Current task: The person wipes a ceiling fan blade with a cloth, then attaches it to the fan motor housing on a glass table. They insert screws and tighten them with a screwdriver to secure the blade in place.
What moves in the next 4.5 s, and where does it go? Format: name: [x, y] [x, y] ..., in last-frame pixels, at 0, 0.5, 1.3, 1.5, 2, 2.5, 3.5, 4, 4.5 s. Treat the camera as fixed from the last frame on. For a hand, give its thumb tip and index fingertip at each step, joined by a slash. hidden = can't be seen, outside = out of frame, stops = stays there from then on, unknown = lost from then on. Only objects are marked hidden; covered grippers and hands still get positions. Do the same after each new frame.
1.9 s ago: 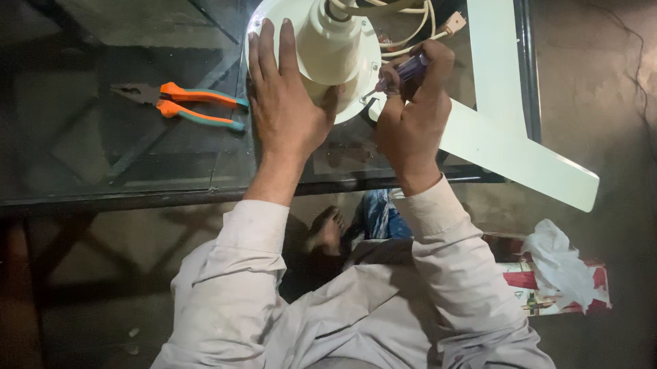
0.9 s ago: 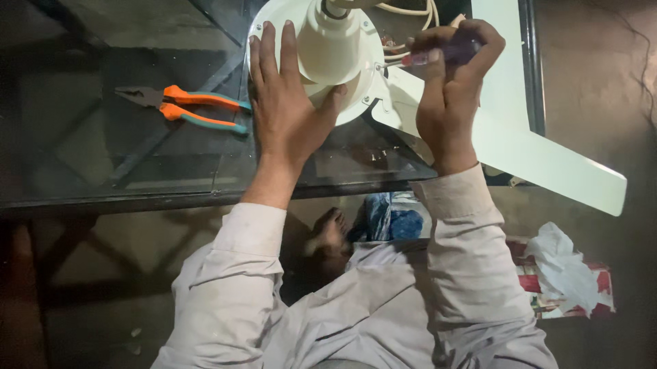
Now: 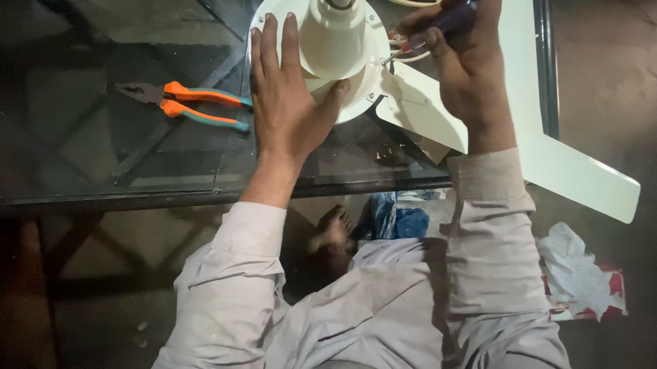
purple-handled screwdriver: [431, 34] [429, 31] [427, 33] [431, 25] [434, 31] [432, 33] [424, 40] [421, 32] [416, 34]
right hand: [433, 32]/outside [432, 29]/[436, 17] [422, 17]/outside [420, 20]/outside [435, 11]/outside [424, 26]/[461, 4] [423, 38]/[438, 11] [441, 51]/[422, 28] [432, 42]/[419, 24]

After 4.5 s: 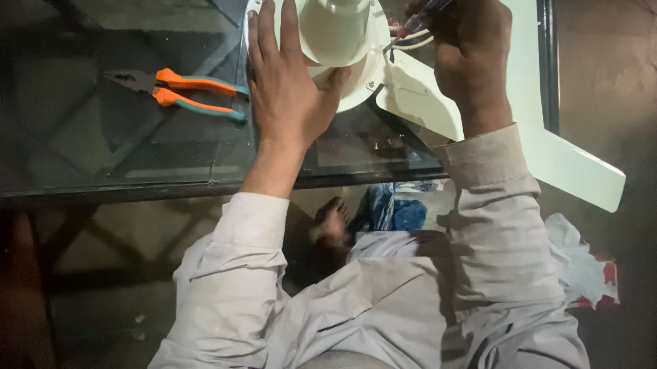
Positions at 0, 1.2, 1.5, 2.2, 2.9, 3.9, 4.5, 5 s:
purple-handled screwdriver: [423, 16] [507, 37] [443, 116] [375, 101] [399, 68] [529, 103] [465, 126] [427, 118]
white ceiling fan motor housing: [323, 44] [320, 41] [321, 40] [320, 45] [322, 43] [330, 41] [336, 48] [336, 43]
left hand: [340, 72]/outside [347, 74]/[281, 7] [348, 76]/[280, 16] [323, 105]/[280, 52] [322, 121]/[294, 79] [338, 124]/[309, 79] [335, 130]/[302, 83] [388, 146]/[369, 91]
right hand: [439, 25]/[427, 5] [507, 22]/outside [451, 95]/[458, 73] [352, 96]/[359, 85] [377, 66]/[382, 42] [505, 91]/[498, 97] [448, 130]/[455, 131] [421, 124]/[422, 118]

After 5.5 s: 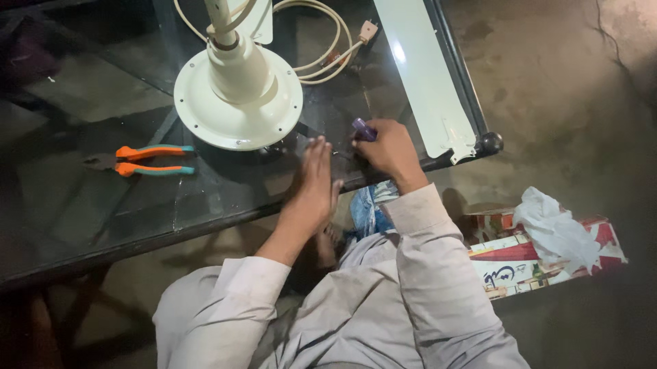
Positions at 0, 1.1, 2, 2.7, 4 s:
purple-handled screwdriver: [363, 131] [339, 137] [357, 143] [444, 103] [406, 158]
white fan blade: [415, 54] [415, 54] [415, 54] [415, 54] [428, 114]
small metal screws: [337, 154] [328, 158] [337, 167] stops
left hand: [339, 181]/[324, 143] [329, 157]/[326, 140] [329, 169]/[335, 145] [345, 290]/[340, 277] [309, 158]/[311, 147]
right hand: [354, 143]/[361, 131] [343, 155]/[342, 137] [358, 159]/[360, 141] [414, 127]/[449, 104] [388, 134]/[389, 133]

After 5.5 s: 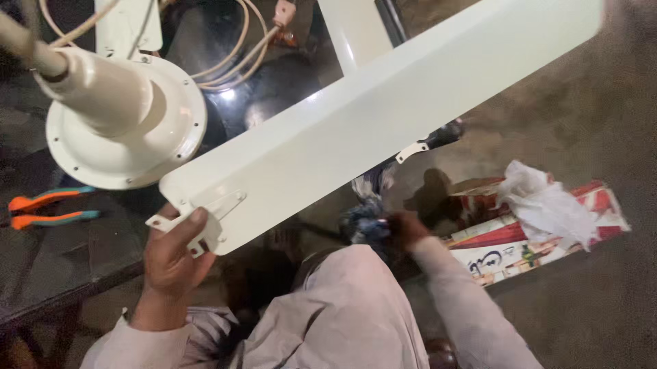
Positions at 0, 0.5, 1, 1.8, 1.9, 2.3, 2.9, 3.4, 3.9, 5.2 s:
purple-handled screwdriver: [384, 220] hidden hidden hidden hidden hidden hidden hidden hidden [339, 174]
white fan blade: [380, 118] [400, 135] [323, 168] [337, 146] [347, 134] [471, 113] [350, 74] [377, 141] [377, 90] [419, 130]
blue and white cloth: [366, 218] [309, 223] [398, 131] [490, 70] [548, 83] [518, 149] [313, 277] [461, 55] [380, 232] [382, 199]
left hand: [196, 216]/[208, 193] [246, 214]/[256, 207] [198, 229]/[217, 221] [184, 230]/[199, 211] [189, 228]/[205, 206] [304, 216]/[310, 209] [328, 242]/[335, 243] [337, 252]/[345, 261] [309, 234]/[323, 240] [248, 139]/[256, 143]
right hand: [377, 231]/[370, 218] [308, 227]/[307, 183] [420, 96]/[437, 75] [548, 5]/outside [555, 9]/outside [396, 147]/[411, 116] [338, 262]/[335, 243] [452, 62]/[473, 26] [428, 243]/[410, 213] [351, 133]/[356, 131]

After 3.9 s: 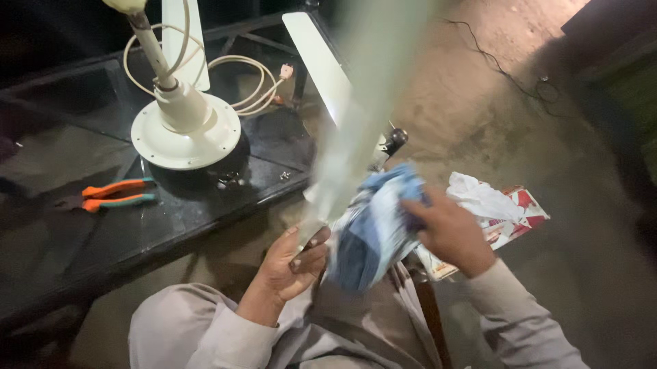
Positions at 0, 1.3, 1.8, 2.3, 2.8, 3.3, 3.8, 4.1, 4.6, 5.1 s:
purple-handled screwdriver: hidden [336, 173] [330, 172] [316, 176] [315, 177] [314, 177] stops
white ceiling fan motor housing: [186, 126] [186, 126] [186, 126] [186, 126] [198, 122] [194, 123] [196, 123] [196, 120] [198, 112] [198, 112]
white fan blade: [364, 92] [405, 127] [384, 146] [366, 145] [366, 148] [363, 146] [362, 145] [360, 145] stops
blue and white cloth: [378, 225] [382, 204] stops
left hand: [309, 223]/[322, 228] [252, 145]/[260, 150] [290, 172]/[283, 164] [259, 177]/[256, 174] [193, 167]/[178, 147] [196, 166]/[188, 153] [204, 163]/[197, 154] [207, 161]/[196, 148] [233, 131]/[235, 127] [235, 131]/[241, 122]
right hand: [423, 230]/[403, 202] [345, 133]/[350, 133] [337, 135]/[340, 136] [320, 137]/[324, 137] [316, 140]/[321, 140] [314, 140]/[317, 141] stops

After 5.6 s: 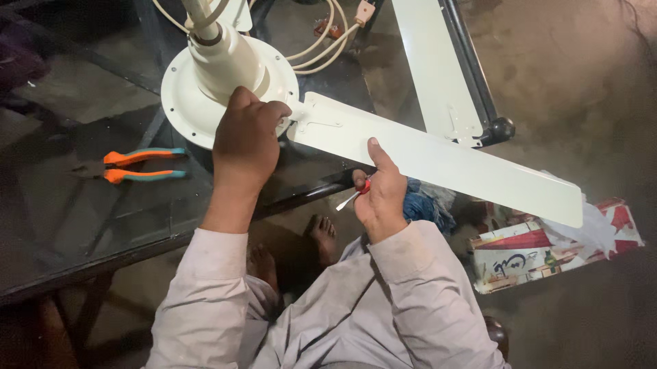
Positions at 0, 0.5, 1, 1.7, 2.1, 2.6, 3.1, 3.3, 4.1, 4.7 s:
left hand: [272, 121]/[284, 113] [273, 123]/[288, 112] [281, 121]/[288, 112] [276, 118]/[283, 98] [276, 118]/[282, 103] [280, 119]/[283, 106] [276, 120]/[282, 109] [277, 120]/[282, 112] [282, 119]/[284, 108] [280, 119]/[289, 103]

